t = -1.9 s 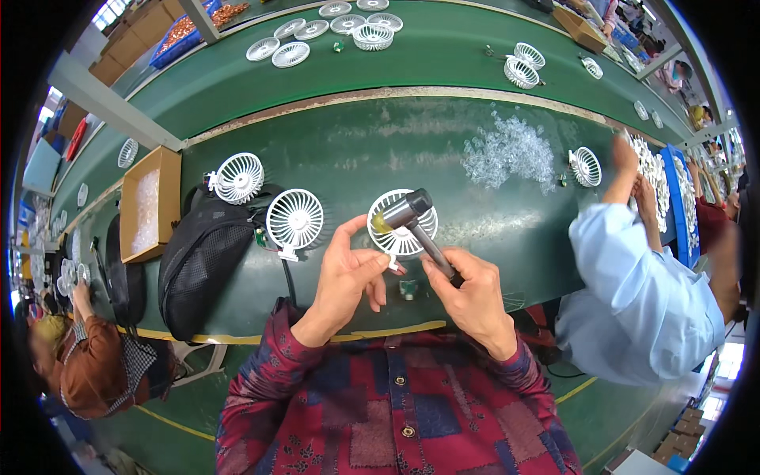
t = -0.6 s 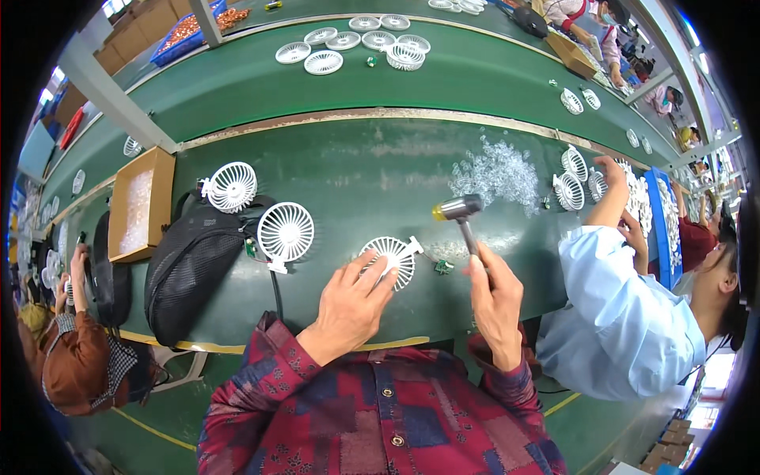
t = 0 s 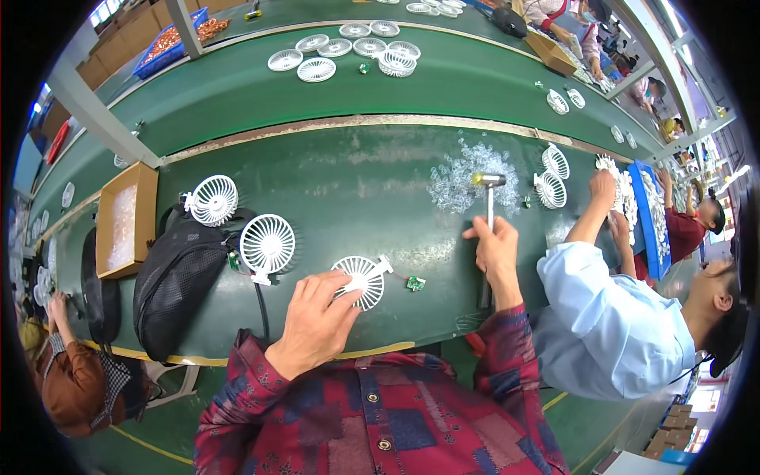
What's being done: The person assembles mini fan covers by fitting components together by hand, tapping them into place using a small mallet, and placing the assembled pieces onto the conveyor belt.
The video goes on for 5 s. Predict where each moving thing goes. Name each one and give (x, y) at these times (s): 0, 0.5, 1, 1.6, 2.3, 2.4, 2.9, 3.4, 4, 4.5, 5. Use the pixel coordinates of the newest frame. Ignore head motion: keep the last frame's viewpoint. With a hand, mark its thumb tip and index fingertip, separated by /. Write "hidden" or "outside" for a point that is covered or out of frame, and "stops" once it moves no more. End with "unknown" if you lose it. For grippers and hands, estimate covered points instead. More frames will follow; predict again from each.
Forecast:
small mallet with yellow and black head: (490, 214) (491, 194) (465, 227) (423, 249) (452, 226) (454, 226) (374, 266) (422, 235) (422, 213) (408, 211) (380, 252)
white fan cover with circuit board: (359, 283) (358, 282) (361, 286) (374, 299) (343, 202) (303, 131) (429, 86) stops
white fan cover with circuit board: (267, 243) (267, 243) (267, 243) (267, 243) (267, 243) (267, 243) (321, 274) (381, 268) (378, 248) (369, 250) (337, 236)
left hand: (352, 311)/(360, 292) (354, 303)/(357, 283) (371, 306)/(358, 253) (380, 321)/(371, 264) (349, 217)/(339, 193) (322, 182)/(312, 151) (345, 284)/(324, 237) (348, 285)/(336, 238) (363, 277)/(388, 283) (370, 270)/(390, 271) (345, 260)/(355, 254)
right hand: (477, 219)/(476, 226) (480, 204)/(482, 208) (448, 243)/(440, 244) (409, 265)/(395, 274) (425, 246)/(420, 238) (428, 247)/(422, 240) (367, 282)/(360, 283) (404, 262)/(406, 276) (407, 231)/(397, 237) (393, 233)/(389, 233) (367, 291)/(369, 272)

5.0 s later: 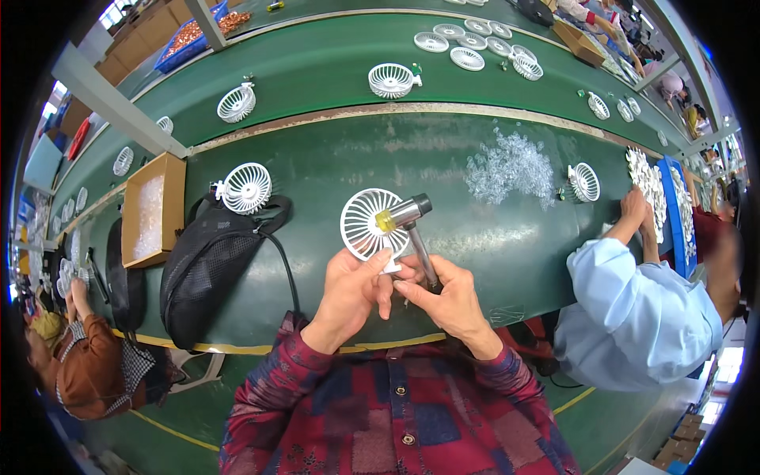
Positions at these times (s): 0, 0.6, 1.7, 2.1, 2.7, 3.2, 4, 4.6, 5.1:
small mallet with yellow and black head: (418, 241) (414, 245) (446, 201) (423, 205) (444, 236) (503, 194) (492, 208) (462, 223) (460, 228)
white fan cover with circuit board: (375, 224) (385, 227) (399, 243) (390, 245) (396, 242) (388, 252) (392, 257) (411, 272) (401, 265)
white fan cover with circuit board: (236, 103) (236, 103) (280, 89) (311, 187) (313, 197) stops
left hand: (383, 249)/(392, 243) (391, 254)/(383, 235) (289, 119)/(286, 101) (328, 210)/(325, 186) (395, 275)/(398, 249) (381, 287)/(388, 262) (406, 279)/(391, 227) (416, 296)/(412, 240) (408, 290)/(403, 233)
right hand: (404, 281)/(405, 262) (423, 276)/(426, 260) (425, 222)/(427, 230) (420, 227)/(432, 233) (463, 255)/(463, 239) (496, 208)/(497, 211) (478, 221)/(468, 223) (450, 237)/(437, 248) (435, 254)/(430, 245)

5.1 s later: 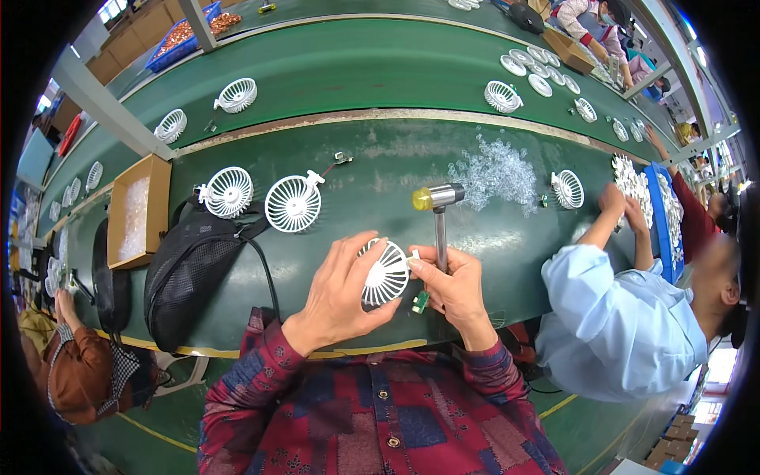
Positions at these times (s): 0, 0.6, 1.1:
small mallet with yellow and black head: (441, 235) (483, 212) (433, 253)
white fan cover with circuit board: (381, 272) (369, 123) (347, 72)
left hand: (388, 297)/(383, 241) (358, 146)/(358, 115) (209, 128)/(195, 117)
right hand: (415, 261)/(410, 252) (454, 228)/(452, 220) (421, 272)/(415, 270)

